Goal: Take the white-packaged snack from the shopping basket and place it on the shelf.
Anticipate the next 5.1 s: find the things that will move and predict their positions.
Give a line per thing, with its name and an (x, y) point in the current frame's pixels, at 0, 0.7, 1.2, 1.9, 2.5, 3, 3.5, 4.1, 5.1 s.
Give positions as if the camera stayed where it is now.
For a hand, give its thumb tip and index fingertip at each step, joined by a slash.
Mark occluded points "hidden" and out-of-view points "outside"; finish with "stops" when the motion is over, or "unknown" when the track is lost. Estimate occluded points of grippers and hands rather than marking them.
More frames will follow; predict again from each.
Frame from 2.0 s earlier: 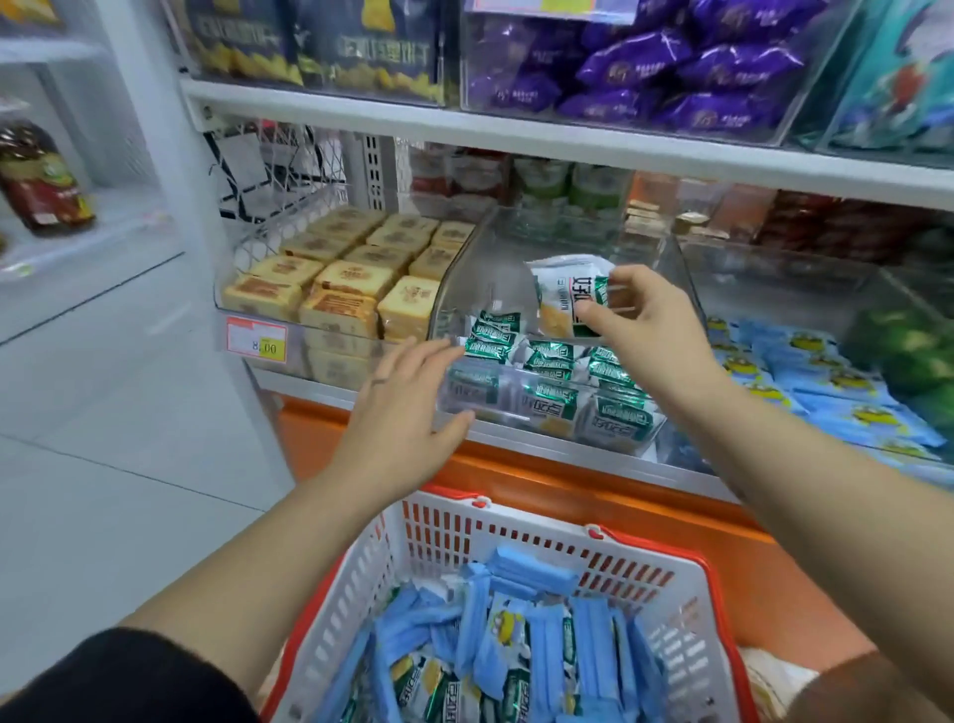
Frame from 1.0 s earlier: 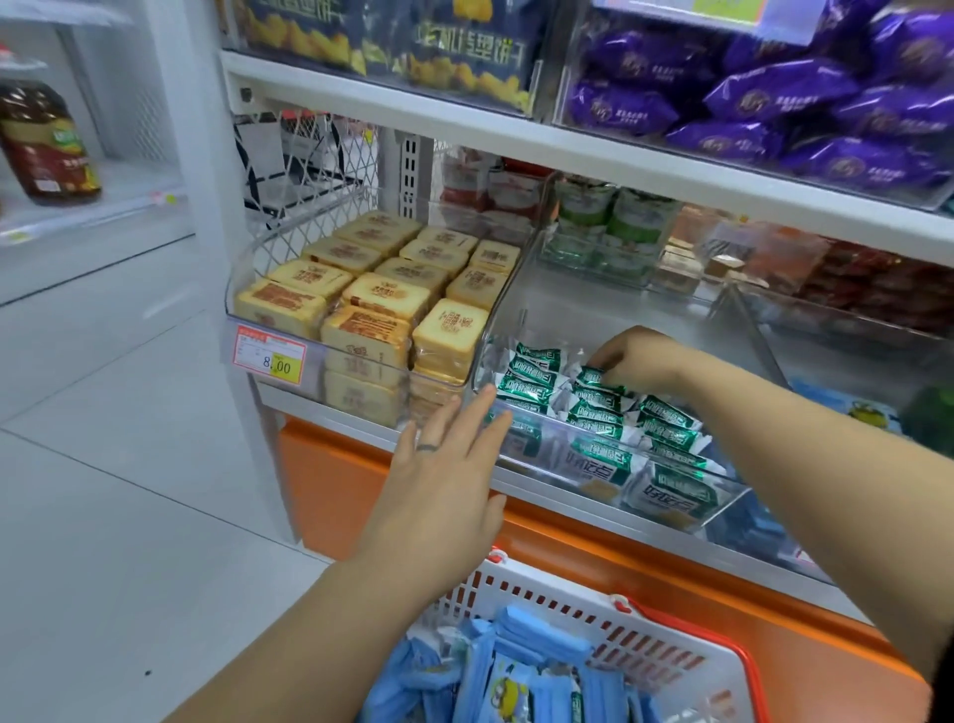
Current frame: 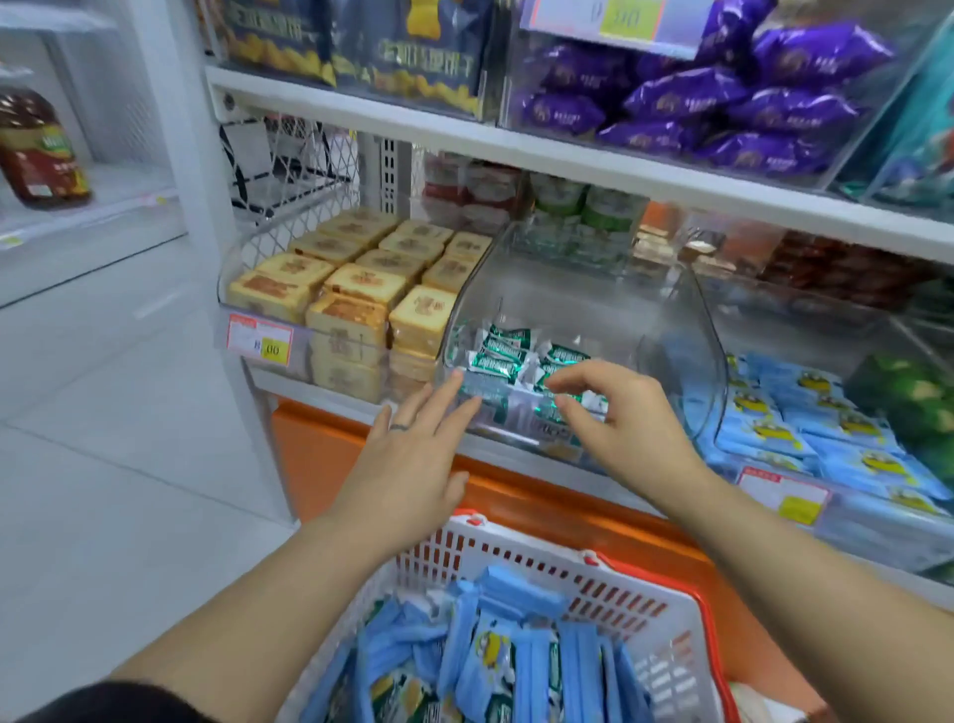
white and green snack packet: hidden hidden outside (510, 671) (619, 342) (617, 374) (618, 385) stops
left hand: (473, 469)/(479, 388) outside outside (496, 630)/(500, 630) (484, 479)/(507, 394) (473, 459)/(490, 386) (474, 456)/(489, 388) (469, 455)/(485, 388) outside
right hand: (560, 403)/(547, 389) (565, 722)/(556, 702) outside/(535, 716) (514, 694)/(500, 636) (638, 361)/(627, 323) (645, 374)/(635, 371) (639, 397)/(635, 399) (641, 369)/(602, 344) outside/(532, 716)

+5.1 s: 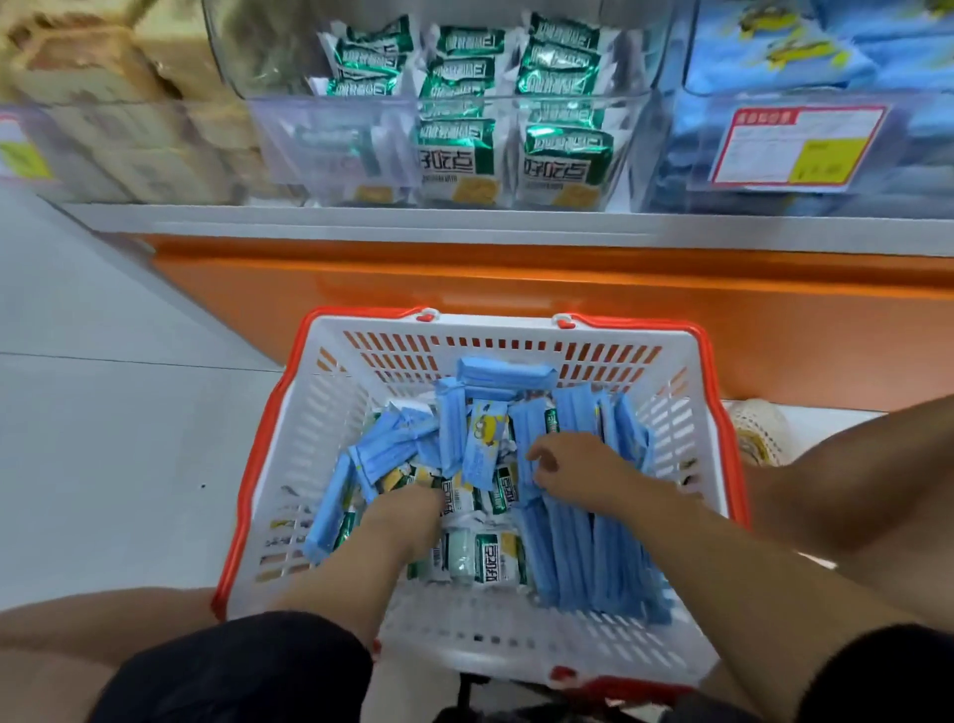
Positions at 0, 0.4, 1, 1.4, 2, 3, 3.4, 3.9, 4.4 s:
white and green snack packet: (486, 556) (498, 563) (488, 558) (465, 432) (410, 25) (405, 52) (403, 51) (383, 39) (383, 39)
left hand: (427, 524)/(431, 520) (506, 561)/(478, 533) (501, 550)/(490, 554) (462, 450)/(458, 424) (336, 223)/(317, 114) (341, 200)/(261, 62) (341, 203)/(262, 64) (334, 216)/(265, 79) (353, 331)/(344, 270)
right hand: (535, 474)/(529, 460) (523, 496)/(522, 484) (541, 490)/(526, 479) (462, 456)/(449, 390) (421, 62)/outside (430, 39)/(418, 39) (401, 43)/(413, 25) (375, 29)/outside (494, 359)/(478, 345)

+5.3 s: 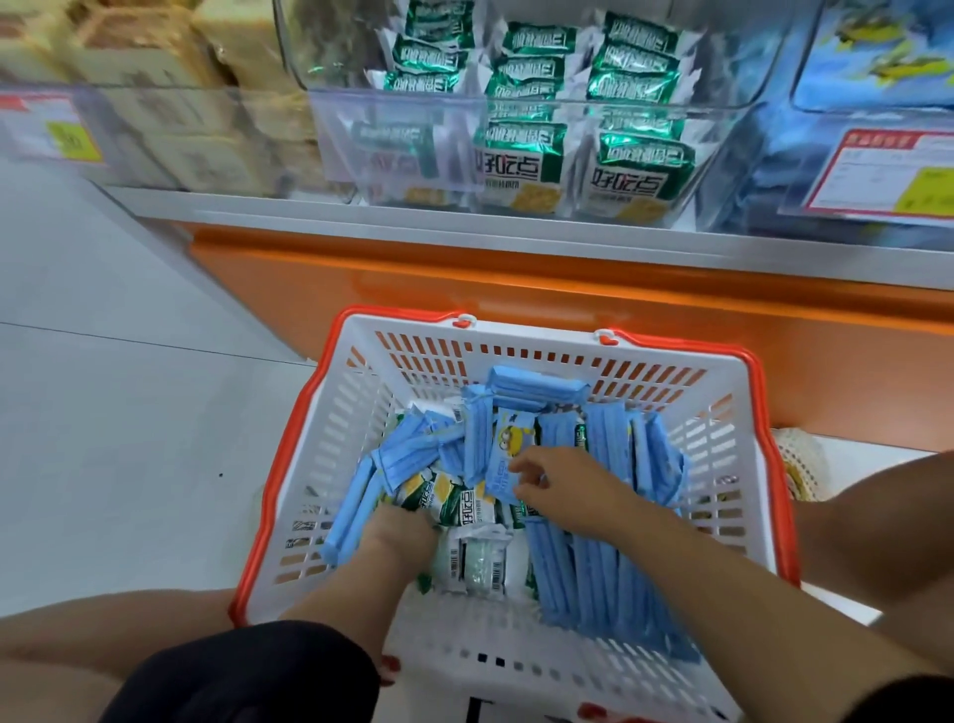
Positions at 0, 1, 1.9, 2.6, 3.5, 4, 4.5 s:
white and green snack packet: (422, 566) (461, 170) (535, 9) (531, 18) (521, 2) stops
left hand: (407, 544)/(417, 528) (433, 205)/(434, 161) (382, 225)/(340, 75) (387, 233)/(347, 83) (383, 239)/(348, 93) (401, 333)/(391, 232) (442, 520)/(431, 523)
right hand: (517, 483)/(508, 465) (482, 224)/(497, 199) (578, 20)/(560, 26) (558, 6)/(550, 9) outside (527, 352)/(499, 330) (549, 465)/(543, 455)

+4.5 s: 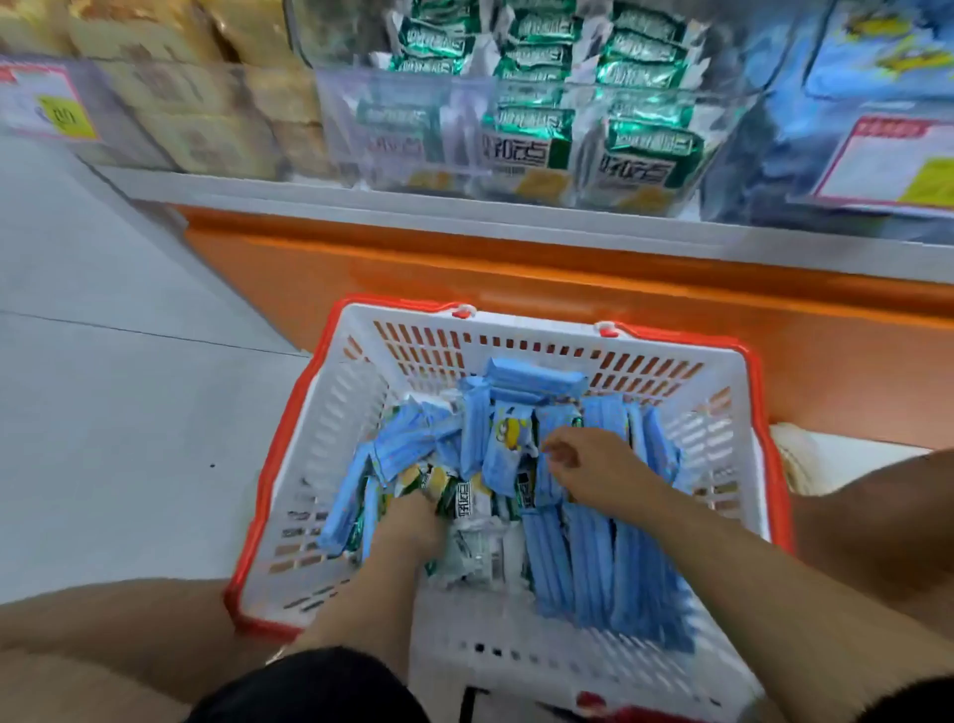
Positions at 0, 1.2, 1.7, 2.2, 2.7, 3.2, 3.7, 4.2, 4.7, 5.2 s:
white and green snack packet: (432, 549) (498, 405) (514, 143) outside (644, 36) (645, 41) (651, 32) (660, 20) stops
blue Minion snack packet: (474, 426) (474, 426) (474, 426) (474, 426) (474, 426) (474, 426) (474, 426) (474, 426) (475, 423) (559, 385)
left hand: (441, 519)/(430, 521) (486, 390)/(509, 407) (476, 206)/(454, 159) (447, 218)/(433, 71) (440, 218)/(428, 77) (444, 220)/(435, 81) (425, 219)/(422, 84) (438, 363)/(451, 309) (486, 464)/(483, 432) (562, 393)/(572, 397)
right hand: (549, 464)/(543, 455) (520, 443)/(511, 391) (548, 184)/(560, 108) outside (703, 11)/(679, 28) (694, 21)/(665, 31) (600, 15)/outside (613, 399)/(597, 367) (583, 434)/(578, 400) (576, 404)/(577, 343)

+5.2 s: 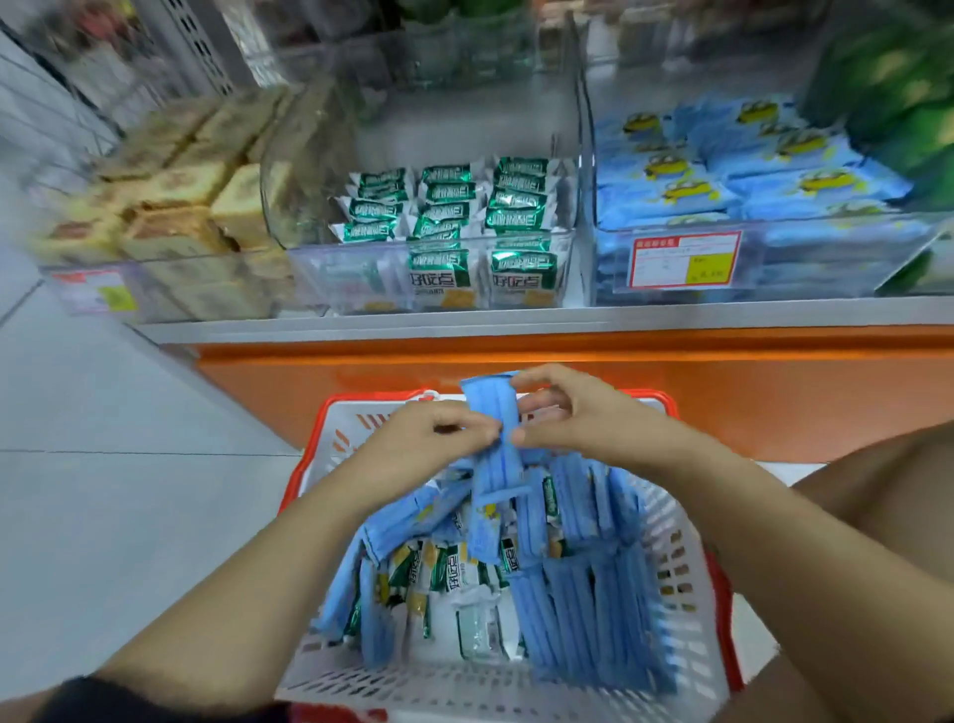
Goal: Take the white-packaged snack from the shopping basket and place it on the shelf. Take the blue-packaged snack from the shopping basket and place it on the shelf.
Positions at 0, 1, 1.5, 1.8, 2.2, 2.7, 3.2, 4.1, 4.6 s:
blue Minion snack packet: (493, 428) (731, 16) (615, 105) (612, 111) (645, 62) (684, 25) (639, 69) (629, 92) (628, 95)
left hand: (497, 435)/(507, 437) (627, 103)/(646, 66) (582, 106)/(614, 47) (580, 102)/(611, 47) (582, 102)/(618, 46) (585, 96)/(616, 43) (583, 104)/(617, 48) (578, 105)/(613, 50) (573, 109)/(607, 55)
right hand: (508, 442)/(508, 390) (734, 54)/(749, 54) (660, 124)/(638, 98) (651, 136)/(625, 130) (673, 87)/(654, 57) (647, 45)/(657, 44) (657, 45)/(677, 39) (642, 135)/(633, 113) (662, 133)/(649, 124)

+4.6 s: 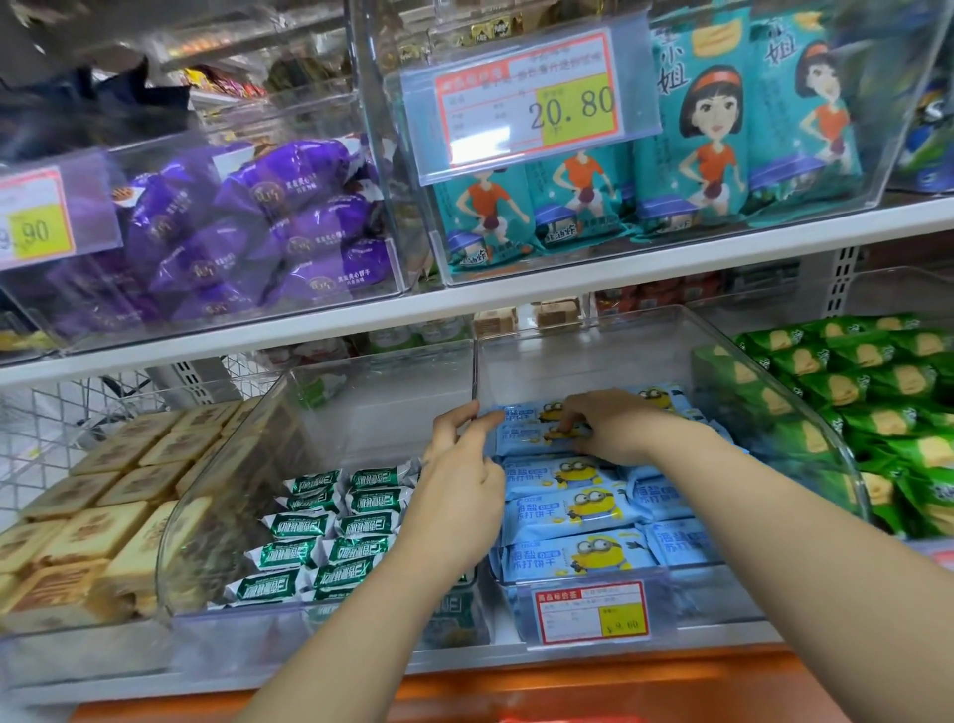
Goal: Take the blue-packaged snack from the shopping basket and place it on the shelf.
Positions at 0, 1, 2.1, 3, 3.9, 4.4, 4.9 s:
blue Minion snack packet: (537, 419) (563, 413) stops
blue Minion snack packet: hidden outside outside outside (634, 405) (631, 411) (637, 403)
left hand: (478, 456)/(504, 410) (422, 684)/(447, 630) outside outside (569, 440)/(565, 410) (547, 444)/(562, 420) (566, 445)/(564, 415)
right hand: (574, 444)/(563, 435) outside outside (578, 716)/(524, 645) (666, 386)/(649, 367) (677, 426)/(654, 408) (623, 450)/(605, 416)

